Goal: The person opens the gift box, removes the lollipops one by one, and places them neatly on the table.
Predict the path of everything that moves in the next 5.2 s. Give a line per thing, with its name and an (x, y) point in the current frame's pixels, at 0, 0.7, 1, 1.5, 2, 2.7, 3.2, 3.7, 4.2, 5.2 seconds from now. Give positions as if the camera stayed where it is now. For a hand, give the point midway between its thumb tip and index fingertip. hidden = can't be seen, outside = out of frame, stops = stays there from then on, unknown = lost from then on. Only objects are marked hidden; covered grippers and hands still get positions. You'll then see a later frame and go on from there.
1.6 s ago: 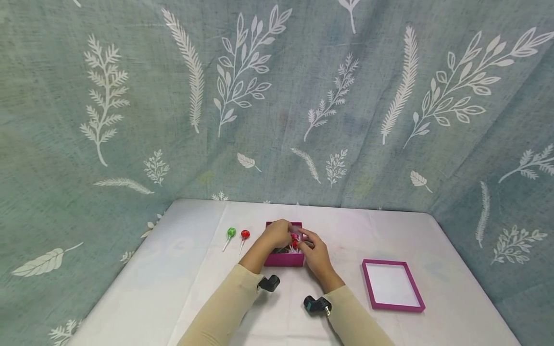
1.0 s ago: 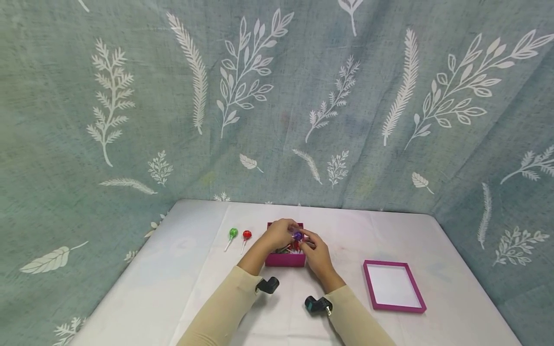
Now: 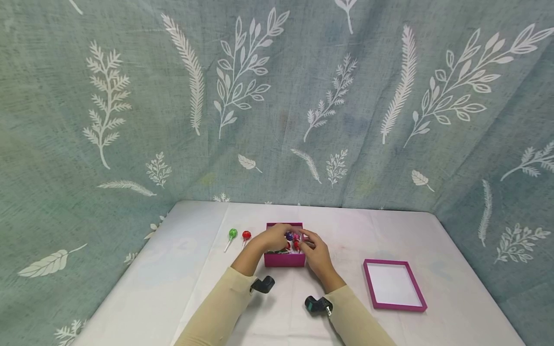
purple lollipop: (290, 236) (288, 229) (281, 228) (263, 224) (242, 226) (227, 227) (220, 230) stops
left hand: (280, 237) (281, 230) (274, 228) (258, 224) (237, 225) (220, 225) (214, 228) (213, 229) (213, 230) (232, 221)

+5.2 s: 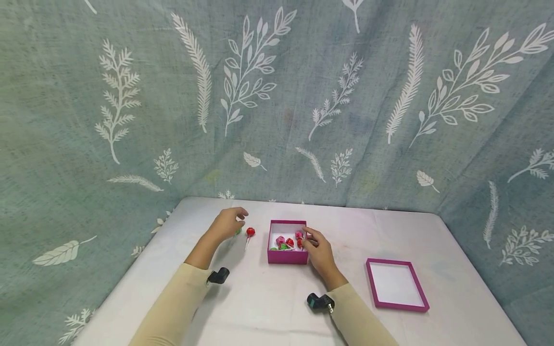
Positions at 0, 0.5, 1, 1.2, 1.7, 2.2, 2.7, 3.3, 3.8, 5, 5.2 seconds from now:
pink lollipop: (280, 240) (280, 240) (280, 240) hidden hidden hidden hidden hidden (296, 233) (270, 218) (264, 218)
left hand: (236, 218) (258, 221) (274, 227) (278, 232) (282, 236) (283, 241) (283, 242) (284, 234) (284, 226) (263, 217) (257, 217)

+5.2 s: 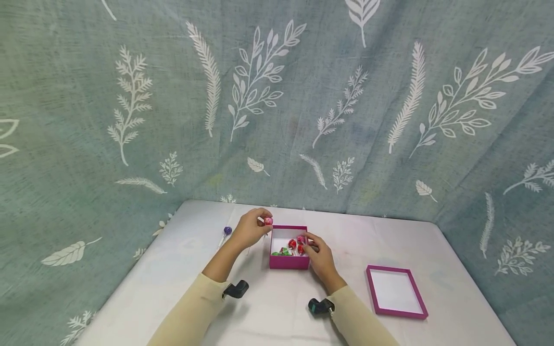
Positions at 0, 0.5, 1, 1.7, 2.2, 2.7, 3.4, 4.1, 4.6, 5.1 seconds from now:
pink lollipop: (268, 222) (256, 224) (240, 225) (224, 230) (214, 232) stops
left hand: (262, 221) (248, 222) (233, 223) (216, 227) (208, 229) (208, 225) (210, 226) (206, 227) (205, 227) (205, 221)

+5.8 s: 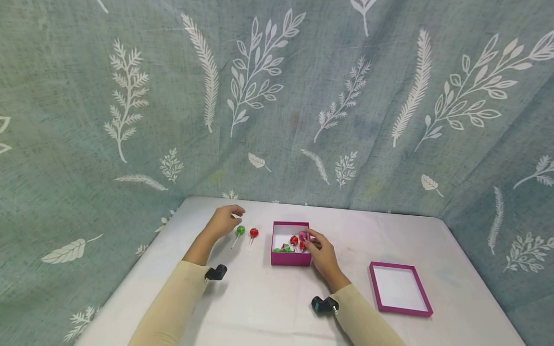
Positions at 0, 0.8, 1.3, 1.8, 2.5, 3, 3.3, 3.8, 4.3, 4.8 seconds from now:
left hand: (233, 215) (261, 228) (275, 239) (278, 243) (277, 243) (280, 238) (279, 237) (279, 240) (281, 241) (282, 236)

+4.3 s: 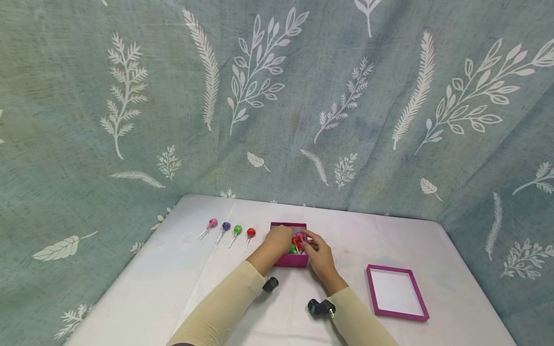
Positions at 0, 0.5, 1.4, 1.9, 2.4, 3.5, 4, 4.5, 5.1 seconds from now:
green lollipop: hidden hidden (290, 225) (284, 227) (268, 234) (243, 258) (240, 263) stops
left hand: (278, 242) (280, 236) (283, 223) (277, 226) (262, 233) (235, 256) (234, 260) stops

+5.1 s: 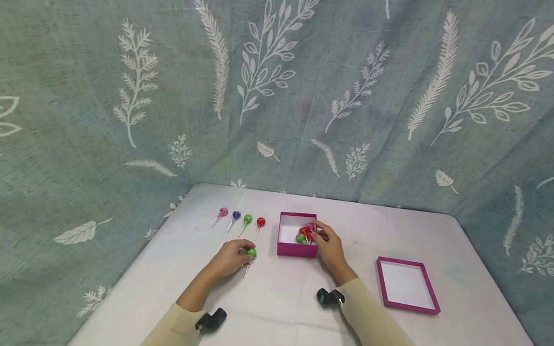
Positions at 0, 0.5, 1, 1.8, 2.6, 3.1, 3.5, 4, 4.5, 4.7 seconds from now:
green lollipop: (300, 238) (300, 238) (300, 238) (300, 238) hidden hidden (298, 227) (287, 212) (260, 201) (247, 201)
left hand: (244, 252) (244, 252) (249, 232) (292, 225) (294, 229) (292, 226) (287, 223) (278, 211) (253, 199) (241, 198)

